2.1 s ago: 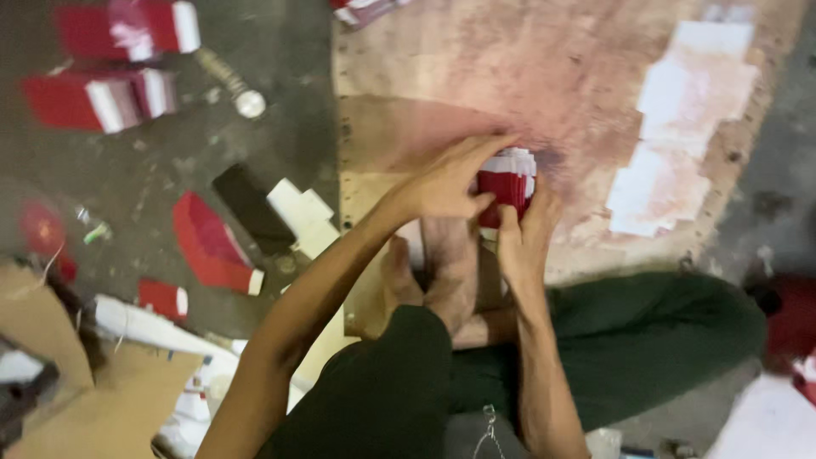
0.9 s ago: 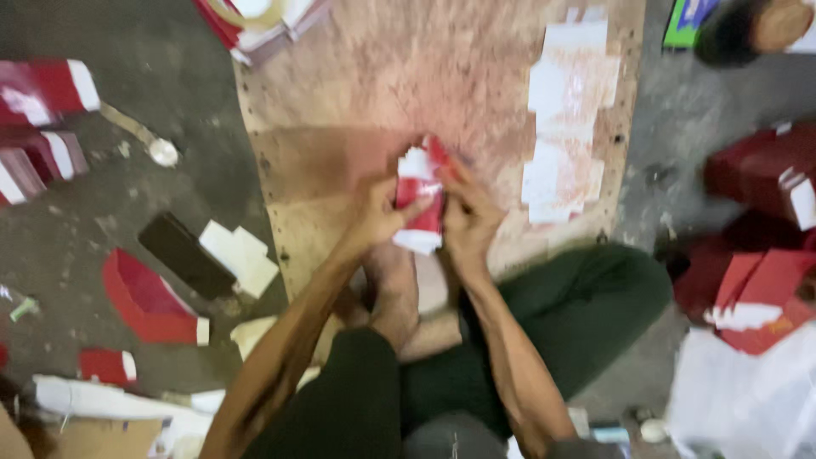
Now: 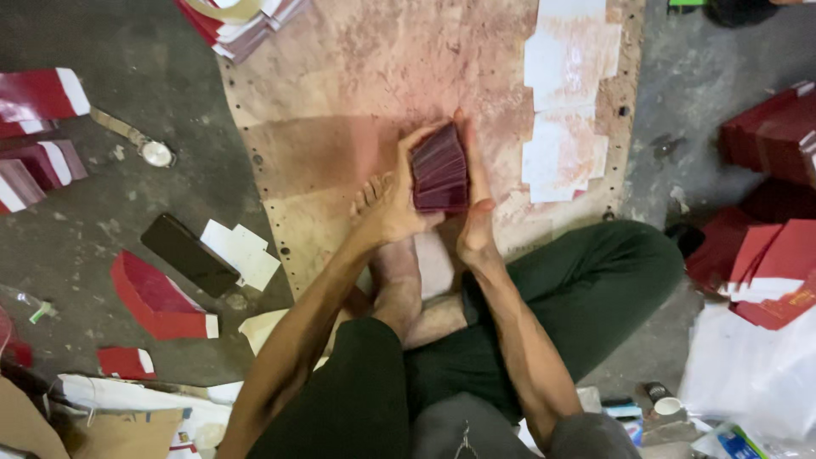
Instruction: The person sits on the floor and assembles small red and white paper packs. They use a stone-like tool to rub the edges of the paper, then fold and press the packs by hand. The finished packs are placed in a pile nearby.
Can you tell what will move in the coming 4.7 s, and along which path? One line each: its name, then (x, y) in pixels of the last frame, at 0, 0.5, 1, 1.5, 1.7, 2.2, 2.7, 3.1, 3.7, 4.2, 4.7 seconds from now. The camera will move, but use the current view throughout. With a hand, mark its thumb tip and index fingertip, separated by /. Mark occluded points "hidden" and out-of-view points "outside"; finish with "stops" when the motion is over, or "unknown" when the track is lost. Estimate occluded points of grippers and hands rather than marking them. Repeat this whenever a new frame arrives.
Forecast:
stack of red and white paper packs: (440, 170) (439, 171) (434, 164) (404, 152) (410, 149) (421, 160) (427, 172) (418, 176) (432, 160) (426, 173) (429, 158)
left hand: (452, 215)/(439, 135) (437, 187)/(427, 153) (403, 190)/(405, 146) (429, 184)/(372, 96) (421, 181)/(388, 119) (417, 152)/(410, 124) (405, 154)/(407, 137) (405, 153)/(412, 143) (408, 160)/(411, 154) (407, 187)/(416, 160) (401, 176)/(411, 140)
right hand: (494, 219)/(488, 137) (471, 172)/(499, 127) (455, 134)/(471, 106) (480, 156)/(476, 85) (409, 198)/(453, 123) (432, 166)/(470, 114) (436, 179)/(471, 133) (423, 194)/(441, 147) (426, 199)/(434, 156) (435, 188)/(449, 137) (426, 196)/(502, 120)

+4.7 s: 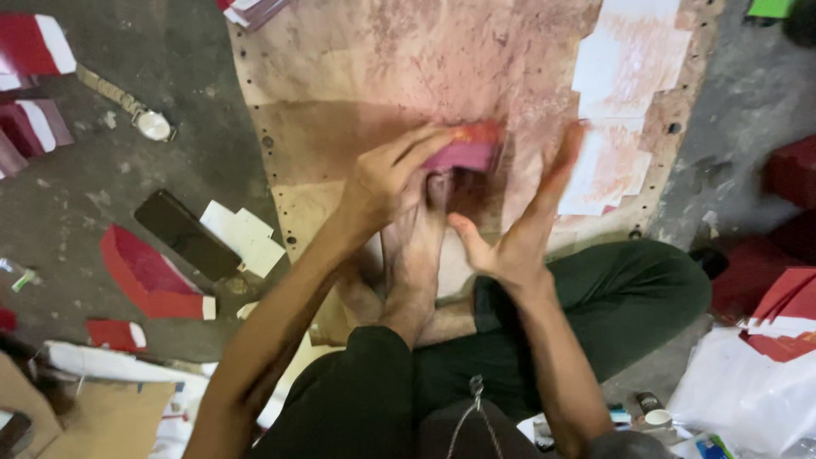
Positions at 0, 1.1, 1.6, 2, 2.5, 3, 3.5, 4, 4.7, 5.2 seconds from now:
stack of red and white paper packs: (462, 149) (447, 166) (446, 158) (467, 82) (480, 51) (523, 63) (524, 51) (529, 41) (537, 32) (535, 36)
round black and brown rubbing stone: (806, 10) (806, 10) (806, 10) (806, 10) hidden hidden hidden hidden hidden outside
left hand: (426, 165)/(444, 127) (450, 159)/(460, 137) (451, 155)/(461, 134) (413, 119)/(426, 78) (410, 101)/(438, 59) (507, 58)/(506, 50) (491, 48)/(461, 26) (495, 86)/(523, 50) (498, 63)/(532, 27) (505, 64)/(531, 33)
right hand: (458, 200)/(568, 127) (471, 148)/(486, 112) (476, 148)/(471, 118) (452, 129)/(462, 67) (524, 48)/outside (492, 93)/(559, 38) (487, 90)/(571, 29) (540, 72)/(653, 24) (567, 48)/outside (812, 10)/outside

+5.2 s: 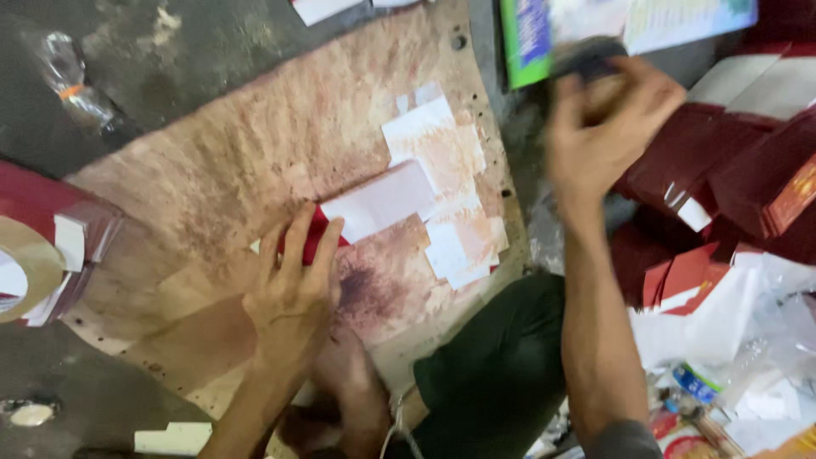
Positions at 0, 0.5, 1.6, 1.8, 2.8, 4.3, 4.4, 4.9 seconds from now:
stack of red and white paper packs: (344, 217) (349, 214) (344, 212) (348, 217) (322, 217) (334, 224) (333, 216) (330, 224)
round black and brown rubbing stone: (599, 79) (599, 96) outside (625, 76) (336, 231) (361, 191) (385, 207) (419, 189)
left hand: (330, 251)/(337, 222) (328, 252)/(340, 223) (325, 252)/(333, 223) (325, 249)/(334, 217) (335, 245)/(280, 197) (339, 255)/(295, 217) (343, 246)/(299, 207) (341, 243)/(288, 202)
right hand: (575, 95)/(620, 75) (573, 113)/(583, 93) (632, 24)/outside (608, 39)/(634, 28) (340, 246)/(354, 202) (364, 230)/(386, 193) (387, 222)/(406, 185) (419, 204)/(422, 165)

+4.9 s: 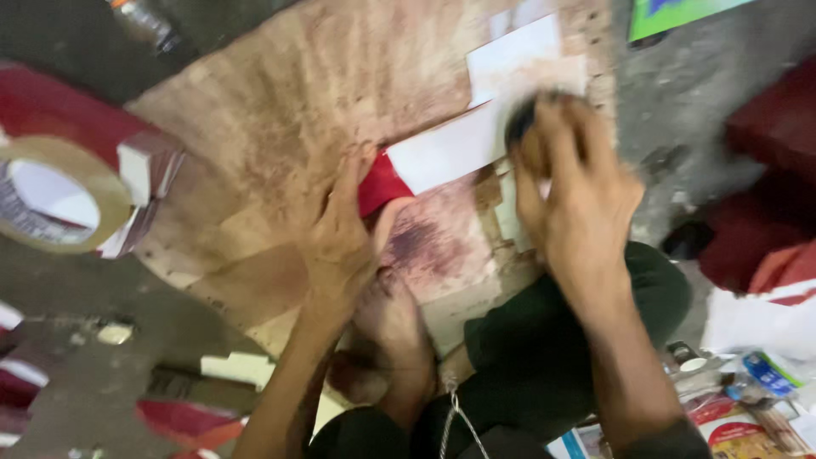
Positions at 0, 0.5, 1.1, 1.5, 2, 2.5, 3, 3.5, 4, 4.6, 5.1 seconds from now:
stack of red and white paper packs: (414, 166) (428, 166) (415, 178) (421, 166) (409, 170) (428, 170) (437, 185) (474, 164) (501, 195) (421, 285) (410, 287)
thin stack of red and white paper packs: hidden hidden hidden hidden hidden hidden (334, 88) (305, 96) stops
round black and brown rubbing stone: (543, 133) (485, 149) (461, 198) (505, 158) (451, 139) (774, 31) (793, 26) stops
left hand: (423, 189)/(371, 135) (424, 199)/(385, 147) (415, 208)/(376, 162) (423, 196)/(381, 146) (426, 199)/(381, 147) (404, 197)/(403, 180) (351, 136)/(317, 65) (424, 179)/(439, 133) (459, 193)/(463, 168) (408, 318)/(398, 284) (382, 301)/(395, 268)
right hand: (528, 151)/(548, 100) (459, 170)/(504, 131) (434, 207)/(459, 164) (491, 190)/(532, 152) (447, 186)/(469, 149) (727, 55)/(759, 60) (431, 237)/(528, 137) (525, 183)/(554, 125) (524, 257)/(534, 230) (438, 294)/(458, 302) (468, 306)/(461, 304)

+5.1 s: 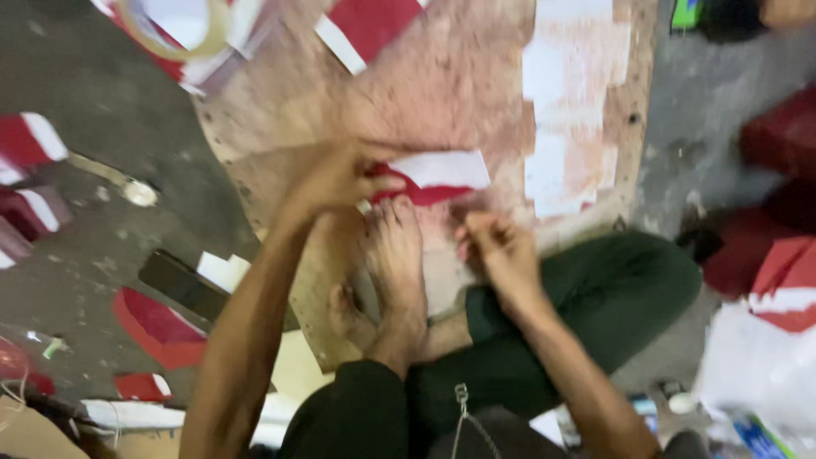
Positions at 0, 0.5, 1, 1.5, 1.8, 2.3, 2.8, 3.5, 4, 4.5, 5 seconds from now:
stack of red and white paper packs: (427, 179) (425, 189) (415, 177) (415, 170) (415, 182) (414, 176) (410, 174) (409, 179) (408, 183) (408, 174) (409, 172)
left hand: (399, 188)/(417, 159) (401, 220)/(414, 183) (417, 228)/(411, 180) (424, 228)/(411, 178) (425, 227)/(410, 179) (421, 225)/(410, 177) (422, 226)/(411, 177) (423, 224)/(411, 175) (423, 224)/(413, 178) (423, 226)/(410, 179) (422, 228)/(404, 178)
right hand: (472, 221)/(465, 224) (465, 150)/(469, 130) (453, 159)/(466, 137) (450, 159)/(461, 132) (453, 153)/(462, 132) (441, 160)/(452, 138) (445, 157)/(455, 139) (444, 151)/(454, 132) (445, 156)/(455, 140) (431, 164)/(446, 136) (437, 158)/(451, 134)

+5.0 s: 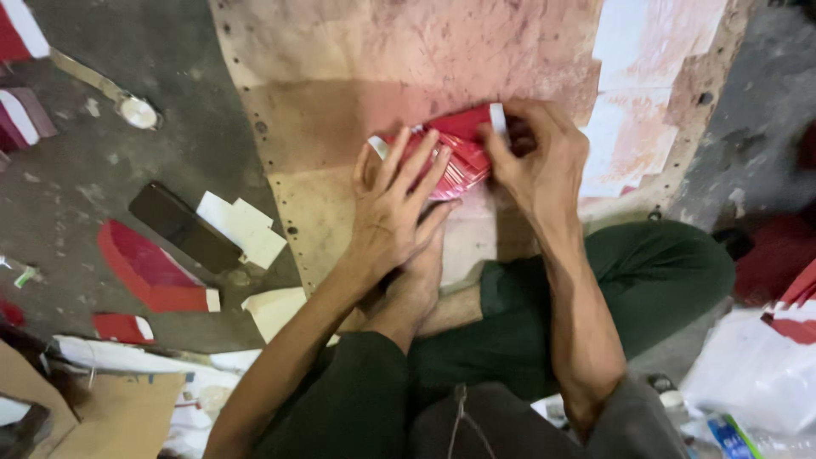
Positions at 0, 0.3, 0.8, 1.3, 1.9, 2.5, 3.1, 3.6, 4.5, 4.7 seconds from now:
stack of red and white paper packs: (446, 150) (449, 160) (453, 157) (460, 165) (446, 145) (444, 150) (450, 156) (447, 156) (436, 148) (428, 145)
left hand: (451, 214)/(440, 157) (452, 213)/(442, 153) (435, 206)/(441, 153) (432, 211)/(444, 155) (428, 205)/(439, 152) (429, 201)/(438, 154) (430, 201)/(436, 154) (428, 201)/(432, 153) (431, 203)/(428, 151) (422, 198)/(423, 151)
right hand: (481, 140)/(500, 115) (484, 128)/(499, 111) (489, 124)/(507, 109) (485, 132)/(503, 112) (481, 128)/(494, 107) (468, 139)/(486, 113) (478, 136)/(491, 118) (470, 136)/(487, 112) (464, 140)/(482, 113) (463, 132)/(473, 109)

